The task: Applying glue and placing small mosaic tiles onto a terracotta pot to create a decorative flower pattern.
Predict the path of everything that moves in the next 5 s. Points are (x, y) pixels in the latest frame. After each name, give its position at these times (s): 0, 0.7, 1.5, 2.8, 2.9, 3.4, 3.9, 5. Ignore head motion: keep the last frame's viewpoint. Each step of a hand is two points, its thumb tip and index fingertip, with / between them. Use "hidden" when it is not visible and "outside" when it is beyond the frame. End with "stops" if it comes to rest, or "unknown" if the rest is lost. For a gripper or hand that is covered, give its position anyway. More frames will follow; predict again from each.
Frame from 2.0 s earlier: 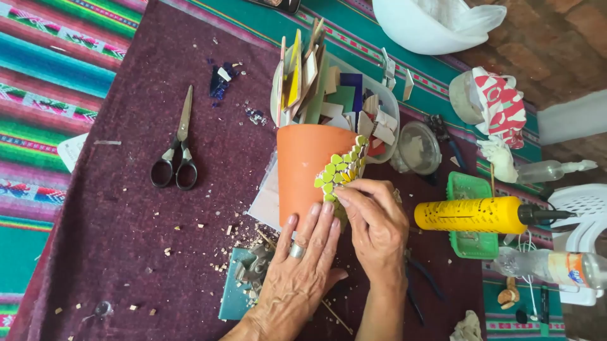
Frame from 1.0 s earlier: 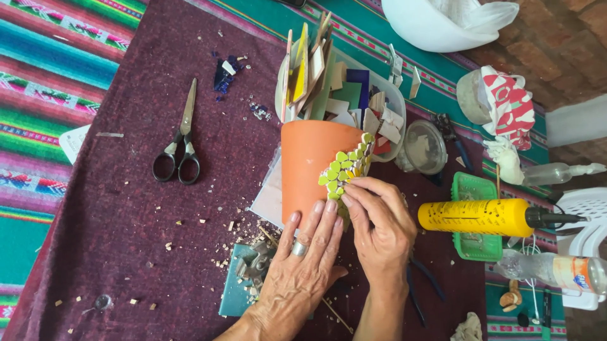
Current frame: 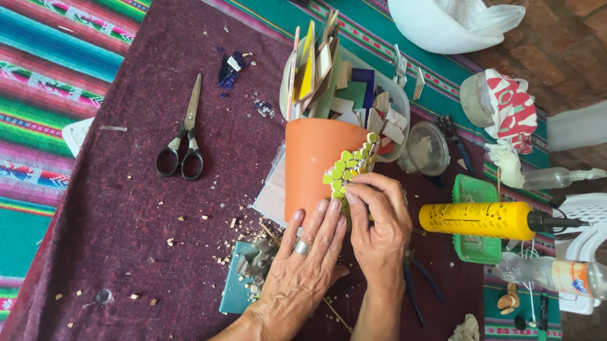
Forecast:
blue-handled wheeled tile nippers: (258, 263) (258, 263) (258, 263) (258, 263) (258, 263) (258, 263) hidden (299, 283)
small lime-green tile piece: (345, 186) (344, 184) (343, 186) (343, 187) (344, 187) (347, 187) (350, 239) (284, 264)
left hand: (345, 265)/(345, 218) (342, 265)/(346, 218) (342, 265)/(344, 218) (343, 266)/(345, 218) (342, 266)/(345, 218) (358, 260)/(352, 220) (348, 250)/(349, 243) (279, 273)/(287, 253)
right hand: (352, 192)/(346, 185) (349, 191)/(346, 183) (348, 192)/(343, 184) (351, 192)/(344, 183) (352, 192)/(344, 182) (356, 192)/(346, 185) (360, 243)/(354, 233) (303, 318)/(314, 261)

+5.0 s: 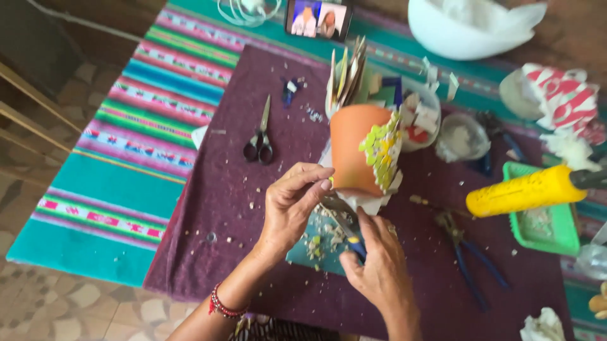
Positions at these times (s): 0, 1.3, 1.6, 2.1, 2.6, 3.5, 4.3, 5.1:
blue-handled wheeled tile nippers: (349, 230) (381, 215) (382, 215) (383, 215) (390, 214) (373, 190) (372, 191) (396, 193)
small lime-green tile piece: (331, 180) (351, 186) (350, 188) (353, 187) (352, 186) (391, 218) (392, 203) (352, 164)
left hand: (328, 186)/(333, 172) (342, 189)/(351, 184) (343, 187)/(351, 184) (345, 190)/(353, 184) (347, 188)/(351, 187) (385, 220)/(394, 211) (388, 205)/(395, 198) (347, 167)/(348, 162)
right hand: (353, 255)/(358, 207) (381, 228)/(387, 206) (380, 229)/(389, 204) (382, 227)/(387, 205) (373, 214)/(388, 213) (361, 213)/(378, 187) (354, 236)/(386, 188) (411, 208)/(413, 188)

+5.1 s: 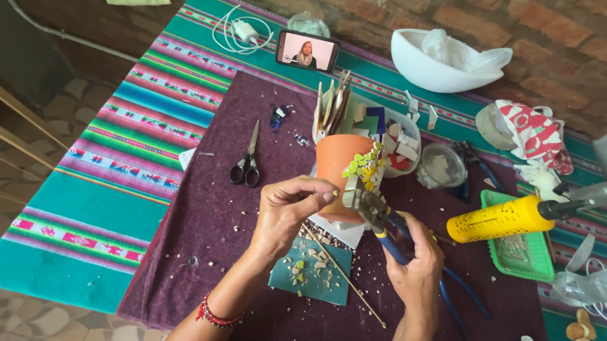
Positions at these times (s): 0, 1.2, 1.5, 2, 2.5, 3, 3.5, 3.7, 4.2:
blue-handled wheeled tile nippers: (379, 220) (378, 225) (377, 226) (377, 225) (379, 226) (337, 260) (328, 247) (332, 263) (301, 274)
small lime-green tile piece: (336, 192) (334, 199) (336, 200) (337, 198) (336, 199) (339, 198) (351, 272) (345, 265) (347, 259)
left hand: (331, 196)/(332, 191) (331, 200)/(329, 194) (331, 201)/(329, 186) (333, 200)/(329, 184) (332, 201)/(329, 176) (336, 200)/(321, 184) (350, 274)/(348, 269) (341, 262)/(334, 257) (345, 261)/(330, 240)
right hand: (394, 235)/(395, 216) (392, 237)/(402, 217) (392, 238)/(402, 215) (391, 240)/(400, 219) (392, 235)/(402, 231) (348, 291)/(365, 249) (339, 283)/(365, 242) (326, 290)/(351, 239) (351, 265)/(348, 259)

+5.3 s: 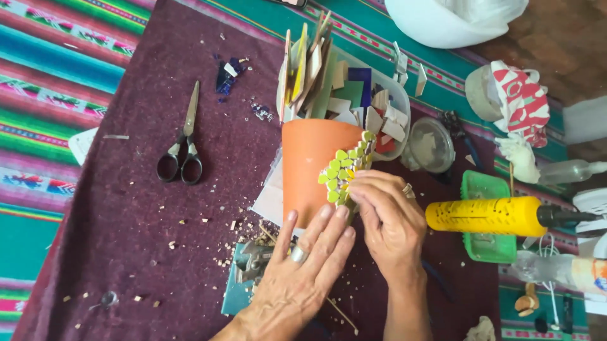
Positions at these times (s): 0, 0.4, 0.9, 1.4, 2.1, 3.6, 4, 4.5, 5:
small lime-green tile piece: (348, 190) (337, 181) (338, 181) (336, 183) (334, 183) (335, 184) hidden hidden hidden
left hand: (327, 259)/(351, 231) (336, 278)/(344, 222) (339, 271)/(347, 221) (338, 269)/(345, 221) (331, 256)/(344, 219) (331, 252)/(344, 219) (334, 260)/(343, 220) stops
right hand: (356, 190)/(352, 186) (344, 183)/(341, 177) (346, 186)/(341, 180) (341, 186)/(337, 183) (341, 186)/(334, 181) (354, 193)/(334, 185) (372, 186)/(338, 189) (369, 182)/(339, 182) (381, 165)/(351, 165)

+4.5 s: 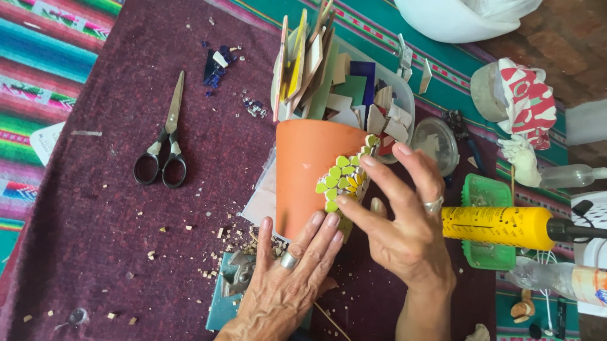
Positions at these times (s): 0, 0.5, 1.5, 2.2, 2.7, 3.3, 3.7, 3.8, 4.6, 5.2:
terracotta pot with flower mosaic: (321, 176) (319, 176) (320, 178) (319, 179) (318, 180) (336, 189) (351, 204) (355, 214) (332, 197) (325, 195)
left hand: (327, 275)/(340, 234) (327, 274)/(337, 234) (325, 272)/(335, 234) (326, 273)/(336, 235) (331, 274)/(333, 234) (260, 276)/(340, 241) (274, 264)/(315, 238) (292, 259)/(323, 244) (252, 272)/(336, 243) (330, 284)/(350, 232)
right hand: (374, 199)/(340, 196) (387, 178)/(353, 177) (378, 178)/(356, 173) (412, 172)/(362, 156) (398, 171)/(382, 135) (392, 175)/(399, 131) (426, 188)/(429, 136) (434, 195)/(441, 137) (384, 159)/(367, 130) (365, 159)/(352, 143)

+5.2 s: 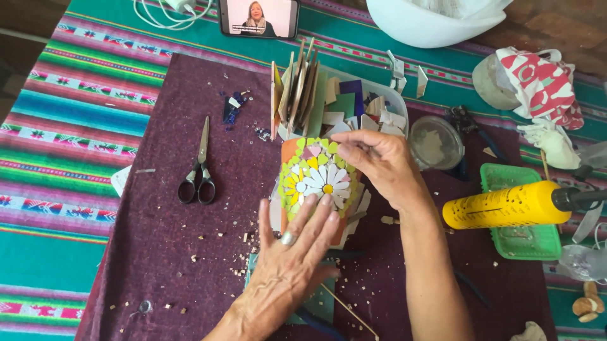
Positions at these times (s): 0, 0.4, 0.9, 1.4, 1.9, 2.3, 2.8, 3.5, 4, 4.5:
left hand: (339, 268)/(337, 212) (353, 282)/(335, 211) (349, 278)/(336, 212) (349, 278)/(336, 211) (352, 278)/(337, 211) (350, 281)/(337, 214) (351, 297)/(312, 207) (326, 307)/(293, 216) (324, 312)/(315, 240) (335, 320)/(305, 239)
right hand: (342, 152)/(334, 142) (364, 168)/(331, 165) (350, 167)/(333, 158) (372, 162)/(343, 152) (350, 161)/(330, 154) (353, 154)/(327, 148) (357, 208)/(356, 176) (337, 262)/(340, 218) (324, 265)/(321, 234) (343, 268)/(337, 233)

